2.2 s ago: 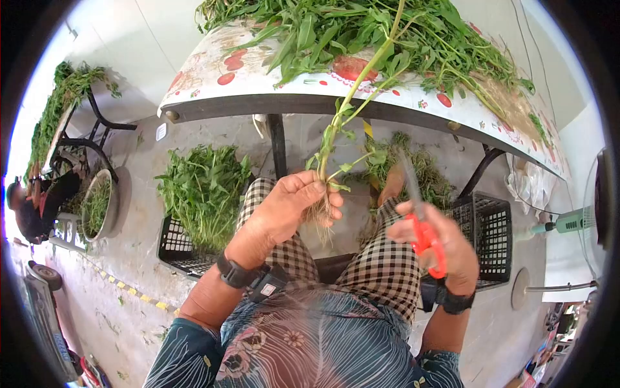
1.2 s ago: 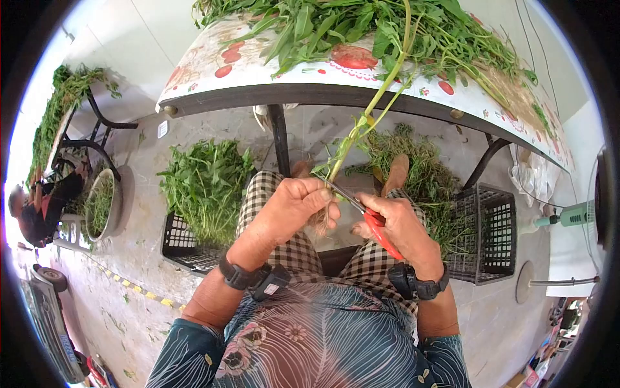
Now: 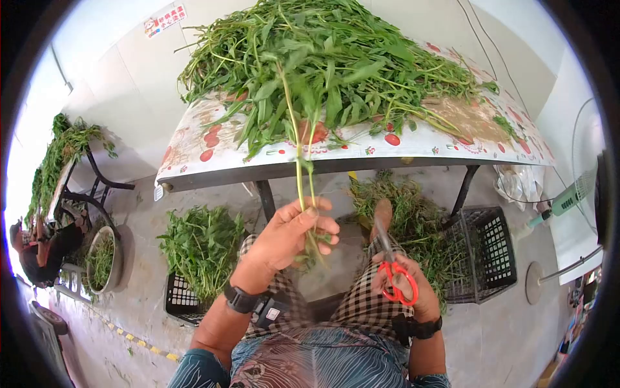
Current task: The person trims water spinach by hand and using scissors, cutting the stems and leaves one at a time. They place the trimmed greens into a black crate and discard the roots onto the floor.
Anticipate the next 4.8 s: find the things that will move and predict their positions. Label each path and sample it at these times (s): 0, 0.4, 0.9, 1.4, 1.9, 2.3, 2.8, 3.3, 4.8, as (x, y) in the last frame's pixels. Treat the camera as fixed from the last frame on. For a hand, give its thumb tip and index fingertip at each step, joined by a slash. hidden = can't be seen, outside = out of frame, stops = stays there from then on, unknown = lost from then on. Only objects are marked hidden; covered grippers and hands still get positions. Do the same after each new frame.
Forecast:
red-handled scissors: (391, 264) (383, 257) (380, 255) (381, 249) (390, 246) (412, 252) (405, 254) (391, 269) (378, 271)
long water spinach stalk: (295, 141) (289, 148) (307, 151) (307, 146) (305, 151) (317, 155) (328, 159) stops
thin water spinach sprig: hidden hidden hidden hidden hidden (348, 175) (361, 174) (367, 172) (367, 169)
left hand: (315, 210)/(330, 205) (291, 217)/(297, 215) (320, 208)/(328, 210) (331, 209)/(341, 207) (327, 208)/(331, 206) (323, 202)/(330, 194) (338, 209)/(342, 200) (344, 226)/(361, 212) (341, 214)/(357, 209)
right hand: (397, 277)/(379, 260) (384, 270)/(370, 249) (372, 264)/(361, 246) (362, 258)/(362, 238) (368, 247)/(376, 231) (420, 239)/(401, 224) (394, 255)/(389, 241) (379, 271)/(373, 256) (363, 282)/(368, 259)

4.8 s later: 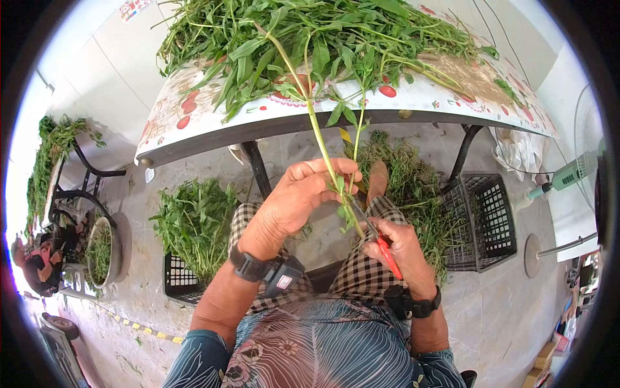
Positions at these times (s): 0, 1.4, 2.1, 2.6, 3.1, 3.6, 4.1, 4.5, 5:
red-handled scissors: (378, 238) (575, 161) (502, 106) (473, 113) (489, 118) (489, 114) (471, 110) (473, 115) (467, 116)
long water spinach stalk: (311, 109) hidden hidden (305, 60) (310, 57) (308, 35) (287, 36) (285, 40) (288, 44)
thin water spinach sprig: (360, 121) (309, 135) (276, 130) (257, 139) (172, 116) (137, 118) (138, 130) (139, 131) (129, 114)
left hand: (333, 172)/(352, 167) (279, 188)/(289, 187) (270, 185)/(282, 184) (257, 175)/(267, 178) (143, 149)/(157, 139) (116, 165)/(124, 163) (180, 155)/(200, 151) (156, 137)/(178, 127) (151, 116)/(169, 110)

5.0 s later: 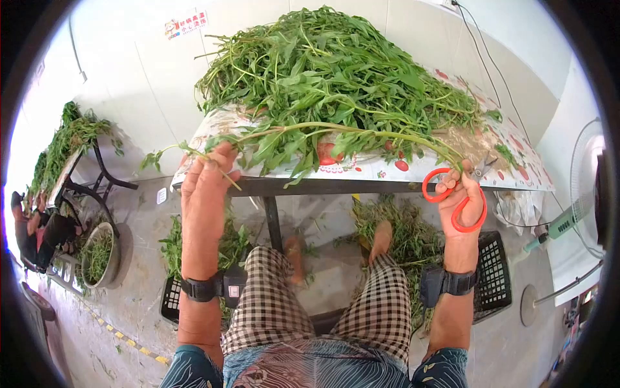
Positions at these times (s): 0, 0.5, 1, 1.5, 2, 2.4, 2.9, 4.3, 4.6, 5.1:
red-handled scissors: (463, 189) (456, 192) (464, 189) (473, 200) (457, 215) (460, 222) (458, 203) (394, 262) (374, 286) (356, 306)
long water spinach stalk: (334, 126) (328, 119) (322, 114) (322, 126) (324, 144) (317, 156) (316, 164) (277, 234) (275, 265) (253, 306)
thin water spinach sprig: (189, 150) (190, 134) (205, 134) (257, 153) (268, 165) (268, 164) (256, 173) (300, 210) (320, 236) (279, 252)
left hand: (210, 158)/(225, 157) (208, 144)/(222, 139) (239, 154)/(251, 151) (285, 165)/(294, 159) (304, 161)/(314, 149) (295, 147)/(310, 143) (295, 173)/(305, 174) (331, 232)/(331, 231) (338, 267)/(341, 266) (306, 298)/(307, 296)
right hand: (467, 175)/(464, 161) (457, 179)/(454, 165) (466, 173)/(462, 160) (470, 191)/(470, 178) (453, 212)/(447, 196) (457, 222)/(450, 208) (462, 187)/(456, 174) (368, 276)/(372, 249) (351, 299)/(350, 277) (342, 322)/(337, 297)

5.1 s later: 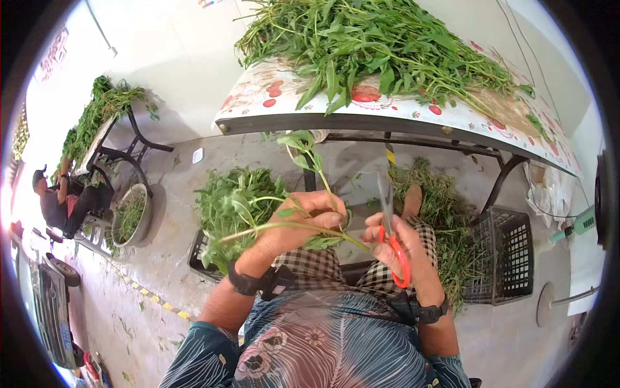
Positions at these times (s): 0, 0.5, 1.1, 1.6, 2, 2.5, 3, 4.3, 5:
red-handled scissors: (389, 233) (383, 264) (403, 238) (414, 232) (403, 236) (407, 236) (439, 230) (397, 248) (393, 147)
long water spinach stalk: (286, 225) (287, 232) (280, 206) (296, 191) (296, 183) (294, 159) (297, 169) (301, 131) (314, 91)
thin water spinach sprig: (318, 170) (316, 172) (271, 175) (280, 176) (281, 173) (277, 135) (271, 135) (268, 132) (297, 110)
left hand: (341, 219)/(341, 219) (339, 224)/(343, 221) (283, 189)/(290, 202) (294, 196)/(304, 185) (309, 184)/(317, 174) (288, 153)/(299, 152) (269, 158)/(277, 154) (262, 126)/(278, 118) (301, 89)/(305, 86)
right hand: (375, 247)/(372, 224) (364, 266)/(363, 242) (385, 245)/(386, 225) (396, 237)/(400, 218) (384, 239)/(386, 222) (392, 241)/(391, 228) (429, 228)/(428, 216) (390, 261)/(374, 239) (378, 146)/(378, 149)

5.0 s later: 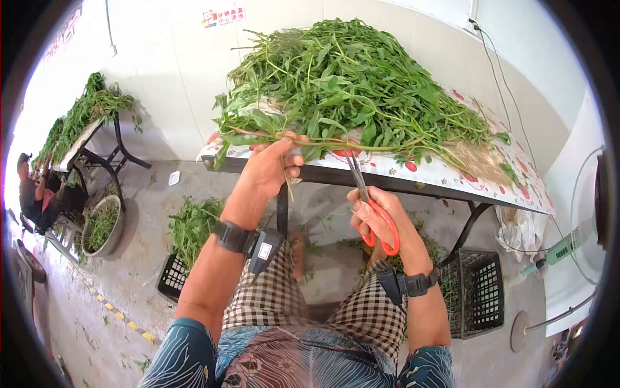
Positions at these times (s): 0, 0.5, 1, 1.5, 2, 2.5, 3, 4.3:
red-handled scissors: (368, 204) (360, 199) (357, 194) (361, 197) (388, 187) (360, 145) (361, 147) (386, 213)
long water spinach stalk: (300, 143) (296, 140) (296, 141) (289, 141) (272, 136) (257, 142) (295, 135) (290, 173)
thin water spinach sprig: (283, 160) (281, 157) (278, 156) (279, 157) (278, 161) (270, 173) (306, 192) (287, 207)
left hand: (288, 140)/(293, 137) (284, 134)/(292, 133) (282, 134)/(291, 134) (283, 137)/(292, 134) (279, 136)/(288, 136) (274, 155)/(276, 147) (330, 185)/(335, 176) (308, 187)/(313, 183)
right hand: (355, 203)/(354, 204) (347, 194)/(346, 201) (345, 189)/(347, 200) (344, 198)/(346, 201) (373, 188)/(375, 183) (371, 154)/(369, 138) (353, 161)/(349, 136) (373, 221)/(372, 207)

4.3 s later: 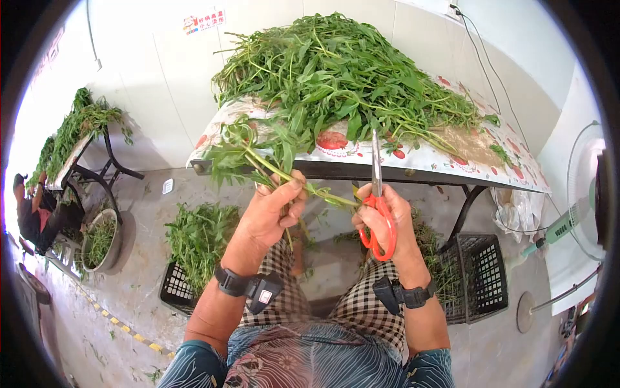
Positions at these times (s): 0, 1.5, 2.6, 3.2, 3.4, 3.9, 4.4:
red-handled scissors: (376, 202) (373, 237) (380, 255) (380, 243) (380, 246) (390, 238) (381, 238)
left hand: (295, 182)/(300, 178) (277, 179)/(285, 172) (271, 180)/(282, 171) stops
right hand: (363, 211)/(362, 197) (359, 246)/(359, 225) (371, 243)/(360, 229) (374, 237)/(363, 225) (370, 244)/(363, 227) (375, 242)/(375, 229) (377, 252)/(365, 220)

